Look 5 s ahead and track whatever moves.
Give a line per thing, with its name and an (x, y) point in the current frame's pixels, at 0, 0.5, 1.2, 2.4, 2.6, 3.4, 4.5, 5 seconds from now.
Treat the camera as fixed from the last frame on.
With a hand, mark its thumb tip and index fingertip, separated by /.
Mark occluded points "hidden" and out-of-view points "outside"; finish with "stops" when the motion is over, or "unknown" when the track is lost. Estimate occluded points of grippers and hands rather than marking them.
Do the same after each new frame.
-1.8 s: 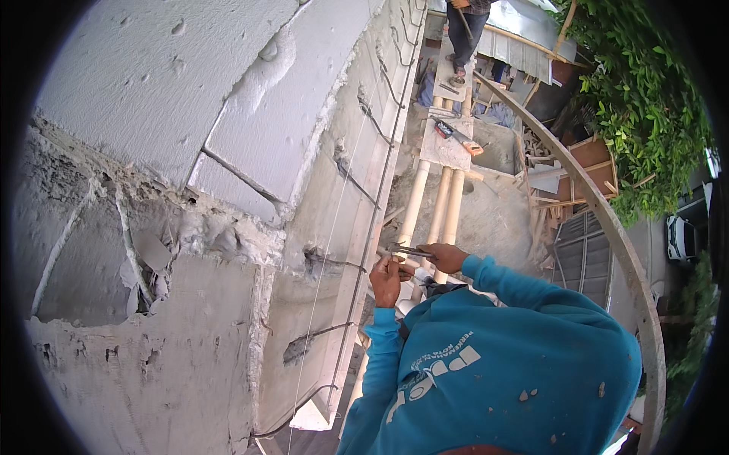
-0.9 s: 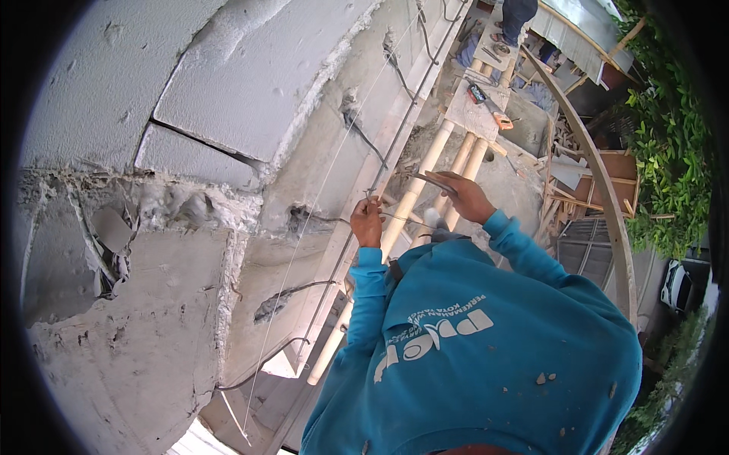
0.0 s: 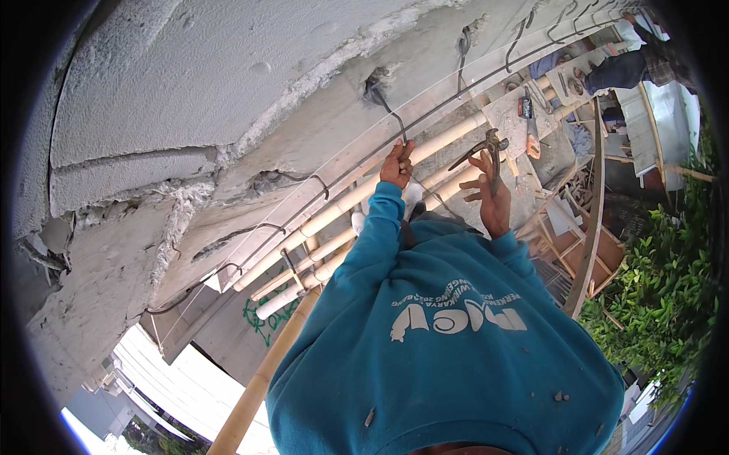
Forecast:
steel pincers: (486, 150) (491, 145) (496, 169) (360, 161) (356, 162) (349, 168) stops
thin tie wire: (428, 191) (430, 184) (423, 192) (366, 224) (369, 222) (361, 195) (425, 125) (406, 114)
left hand: (398, 142)/(405, 144) (403, 133)/(406, 136) (398, 136)/(405, 137) (356, 215)/(361, 205) (354, 212)/(364, 210) (353, 202)/(359, 202) (407, 142)/(391, 134) (403, 143)/(388, 142)
right hand: (486, 173)/(483, 153) (488, 170)/(485, 152) (488, 182)/(494, 155) (354, 142)/(349, 146) (347, 151)/(348, 159) (355, 164)/(357, 156) (449, 140)/(442, 127) (418, 116)/(415, 110)

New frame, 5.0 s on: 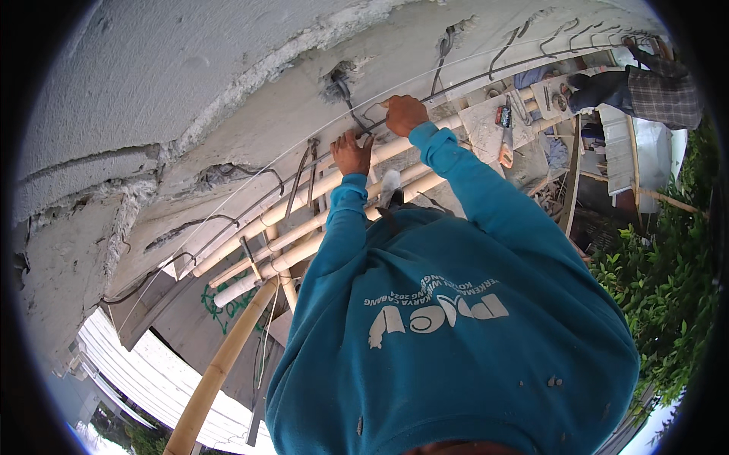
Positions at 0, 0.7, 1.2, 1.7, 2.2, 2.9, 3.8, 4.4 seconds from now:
thin tie wire: (377, 110) (366, 129) (362, 133) (360, 130) (359, 131) (356, 134) (360, 135) (363, 133)
left hand: (370, 139)/(355, 136) (353, 131)/(349, 128) (352, 132)/(353, 133) (351, 132)/(348, 131) (352, 131)/(347, 128) (332, 140)/(331, 135) (361, 145)/(356, 133) (366, 144)/(356, 132)
right hand: (389, 114)/(387, 106) (382, 127)/(381, 122) (364, 128)/(374, 127) (370, 126)/(373, 122) (371, 126)/(372, 123) (367, 126)/(368, 126) stops

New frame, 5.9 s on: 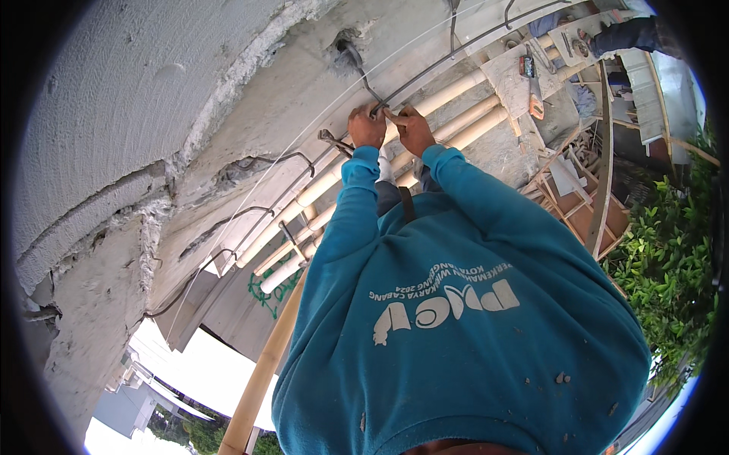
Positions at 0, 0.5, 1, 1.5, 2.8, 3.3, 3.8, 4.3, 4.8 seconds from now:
steel pincers: (337, 143) (337, 143) (337, 143) (337, 143) (337, 143) (337, 143) (337, 143) (336, 144) (296, 175)
left hand: (382, 110)/(375, 103) (382, 110)/(375, 107) (382, 108)/(375, 106) (381, 107)/(366, 100) (401, 103)/(377, 91) (401, 105)/(383, 95) (401, 104)/(386, 95) stops
right hand: (398, 126)/(383, 113) (396, 108)/(392, 102) (392, 101)/(394, 101) (394, 93)/(395, 93) (394, 87)/(388, 86) (408, 100)/(411, 100) (347, 137)/(354, 120) (330, 140)/(334, 129) (305, 176)/(302, 159)

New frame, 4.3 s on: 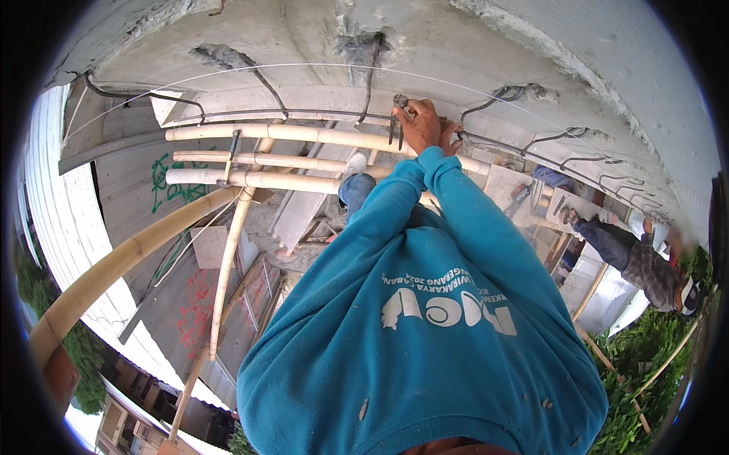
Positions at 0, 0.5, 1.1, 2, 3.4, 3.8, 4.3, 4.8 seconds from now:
steel pincers: (399, 118) (437, 114) (461, 211) (491, 134) (486, 135) (489, 132) stops
right hand: (395, 110)/(404, 106) (432, 122)/(437, 108) (475, 240)/(458, 223) (510, 144)/(495, 126) (499, 155)/(506, 151) (512, 149)/(510, 129) (513, 159)/(509, 131) (515, 144)/(514, 135)

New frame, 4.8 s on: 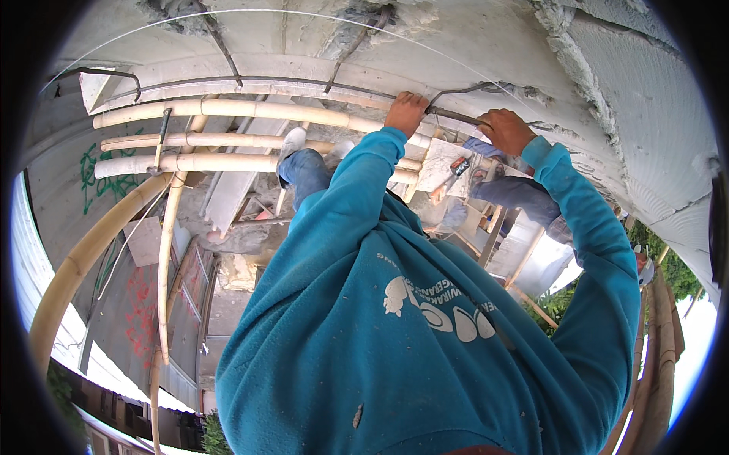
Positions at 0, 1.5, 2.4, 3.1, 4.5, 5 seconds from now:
steel pincers: (460, 117) (466, 122) (468, 124) (469, 124) (452, 141) (449, 142)
left hand: (421, 111)/(424, 105) (422, 114)/(424, 107) (421, 117)/(422, 103) (469, 134)/(470, 108) (445, 113)/(447, 117) (440, 116)/(445, 124)
right hand: (483, 129)/(481, 119) (483, 129)/(489, 144) (482, 125)/(483, 145) (484, 142)/(480, 127) (469, 155)/(459, 170) (467, 160)/(452, 173)

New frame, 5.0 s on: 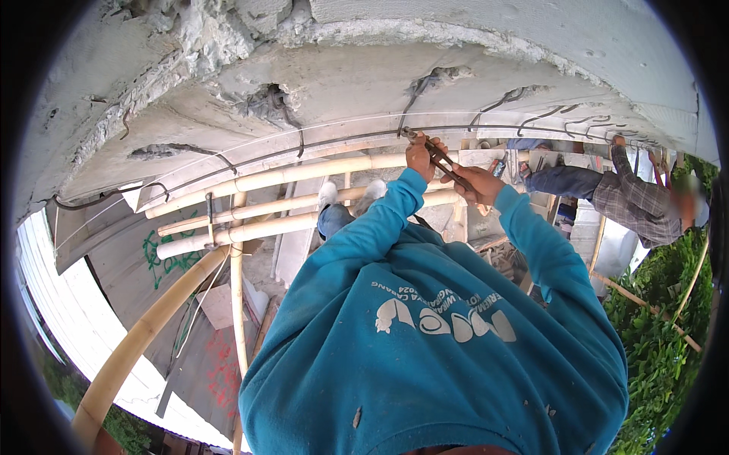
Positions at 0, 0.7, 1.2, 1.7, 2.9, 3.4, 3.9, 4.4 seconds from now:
left hand: (419, 133)/(428, 138) (419, 134)/(424, 142) (420, 133)/(426, 143) (404, 140)/(415, 143) (412, 126)/(424, 132) (419, 124)/(427, 130) (425, 126)/(431, 137) (420, 142)/(421, 150)
right hand: (453, 166)/(447, 184) (442, 180)/(447, 175) (449, 173)/(444, 189) (452, 177)/(444, 169) (452, 165)/(452, 182) (446, 163)/(459, 156) (442, 180)/(453, 170) (450, 175)/(431, 186)

